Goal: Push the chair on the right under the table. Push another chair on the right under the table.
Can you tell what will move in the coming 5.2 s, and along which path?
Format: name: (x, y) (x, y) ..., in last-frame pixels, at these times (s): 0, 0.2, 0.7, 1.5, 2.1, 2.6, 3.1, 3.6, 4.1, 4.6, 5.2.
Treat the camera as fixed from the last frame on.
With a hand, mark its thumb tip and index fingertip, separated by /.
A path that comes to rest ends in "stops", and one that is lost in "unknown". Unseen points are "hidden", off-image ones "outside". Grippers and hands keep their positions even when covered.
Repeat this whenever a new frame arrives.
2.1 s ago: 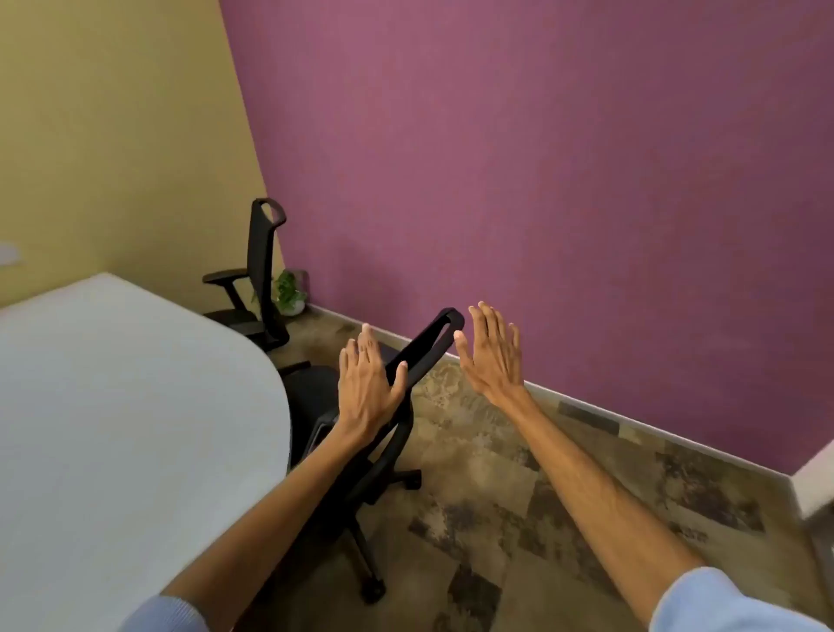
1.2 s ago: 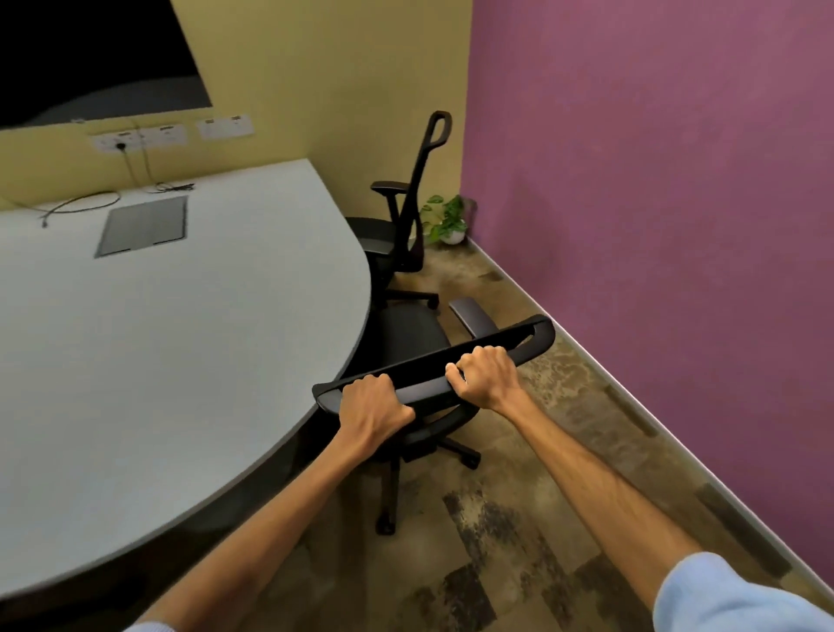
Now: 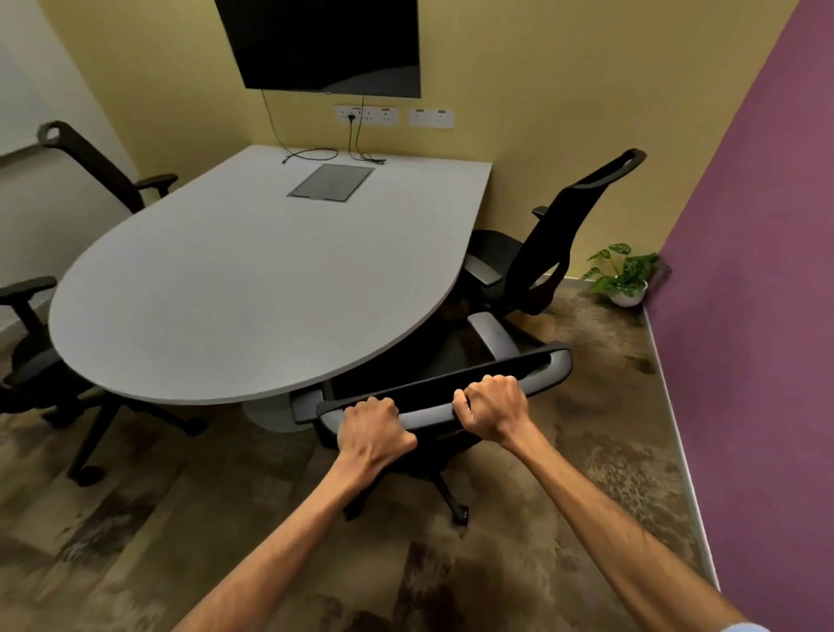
black mesh office chair: (437, 414) (451, 404) (470, 395) (451, 364) (429, 331) (421, 340) (445, 312) stops
left hand: (399, 434)/(389, 433) (432, 425)/(418, 425) (490, 413)/(468, 415) (480, 371)/(466, 377) (445, 309)/(433, 314) (449, 308)/(430, 315) (580, 170)/(537, 158) (665, 152)/(636, 137) (640, 166)/(617, 164) (608, 187)/(613, 180) (610, 176)/(603, 180)
right hand: (460, 388)/(484, 412) (484, 378)/(505, 398) (524, 355)/(541, 372) (508, 317)/(528, 331) (468, 266)/(484, 280) (460, 268)/(477, 281) (576, 154)/(576, 146) (680, 135)/(678, 128) (649, 150)/(646, 149) (622, 161)/(632, 166) (617, 152)/(622, 161)

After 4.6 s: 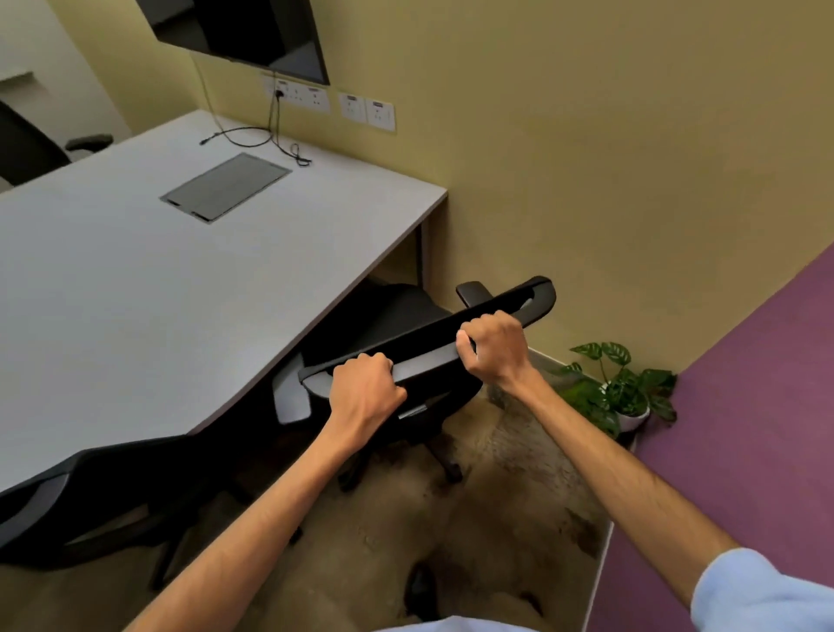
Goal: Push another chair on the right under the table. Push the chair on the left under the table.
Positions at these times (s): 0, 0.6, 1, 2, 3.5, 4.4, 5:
black mesh office chair: (424, 378) (435, 361) (426, 324) (415, 258) hidden hidden hidden
left hand: (386, 393)/(380, 392) (435, 349)/(425, 350) (424, 296)/(419, 299) (402, 216)/(398, 221) outside unknown
right hand: (462, 328)/(477, 346) (490, 291)/(503, 307) (469, 243)/(483, 257) (434, 177)/(446, 190) outside outside unknown

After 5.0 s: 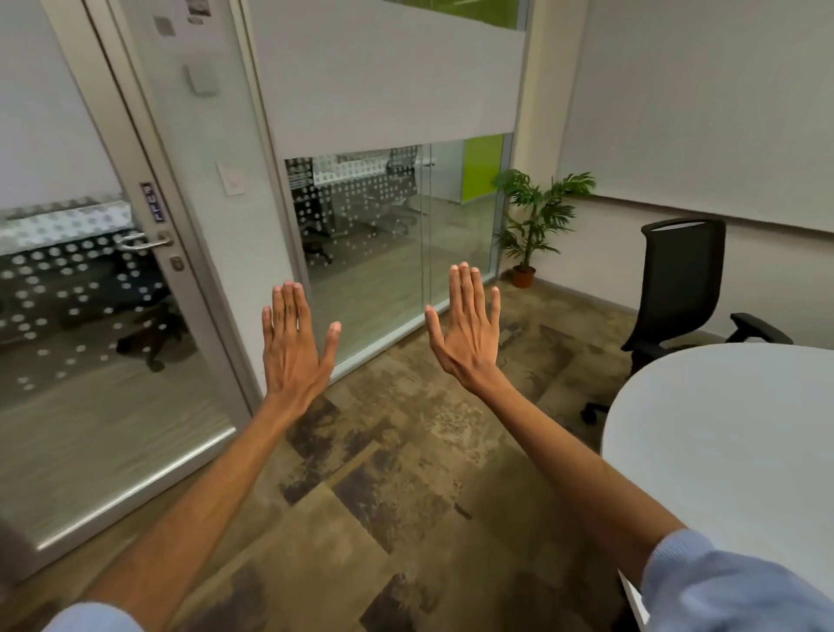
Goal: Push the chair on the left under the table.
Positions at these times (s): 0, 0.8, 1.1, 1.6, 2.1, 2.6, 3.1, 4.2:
black mesh office chair: (678, 287) (678, 287) (678, 287) (678, 287) (678, 287) (678, 287) (672, 291) (708, 337)
left hand: (333, 326)/(295, 289) (422, 217)/(410, 198) (463, 191)/(454, 174) (519, 182)/(515, 169) (582, 181)/(586, 168) (657, 213)/(682, 201) (681, 231)/(682, 227) (745, 245)/(745, 241)
right hand: (431, 309)/(460, 272) (471, 216)/(492, 201) (503, 193)/(522, 179) (555, 187)/(573, 176) (612, 181)/(632, 173) (662, 208)/(684, 208) (662, 228)/(663, 233) (707, 235)/(704, 236)

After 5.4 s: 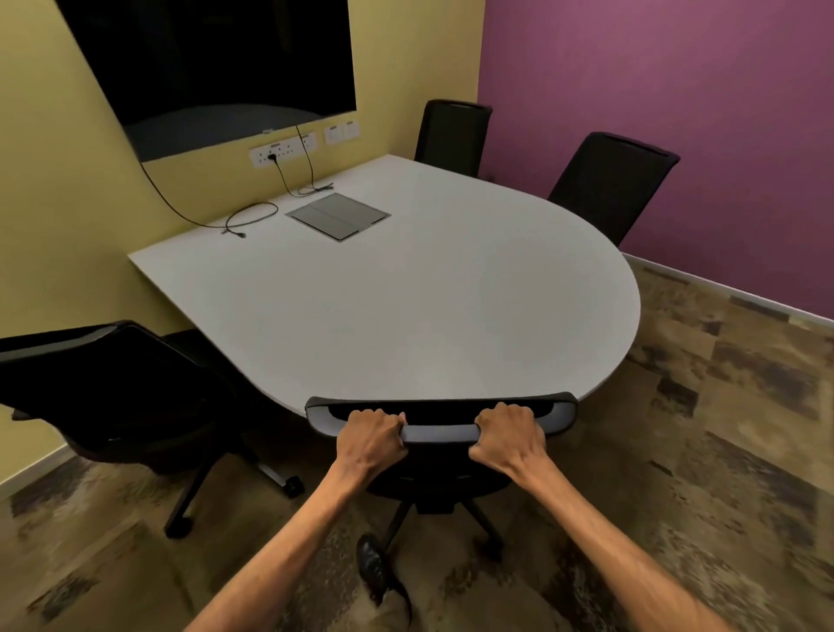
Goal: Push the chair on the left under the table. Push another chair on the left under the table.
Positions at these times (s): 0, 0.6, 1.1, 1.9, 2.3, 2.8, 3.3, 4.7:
black mesh office chair: (111, 391) (111, 391) (111, 391) (114, 388) (129, 401) (128, 393) (138, 360) (164, 309)
left hand: (391, 435)/(380, 450) (392, 464)/(359, 427) outside outside outside outside outside (29, 240)/(34, 237)
right hand: (486, 445)/(492, 444) (435, 454)/(457, 429) (17, 467)/(67, 398) outside/(17, 339) (36, 362)/(54, 358) outside/(1, 358) outside (52, 264)/(58, 267)

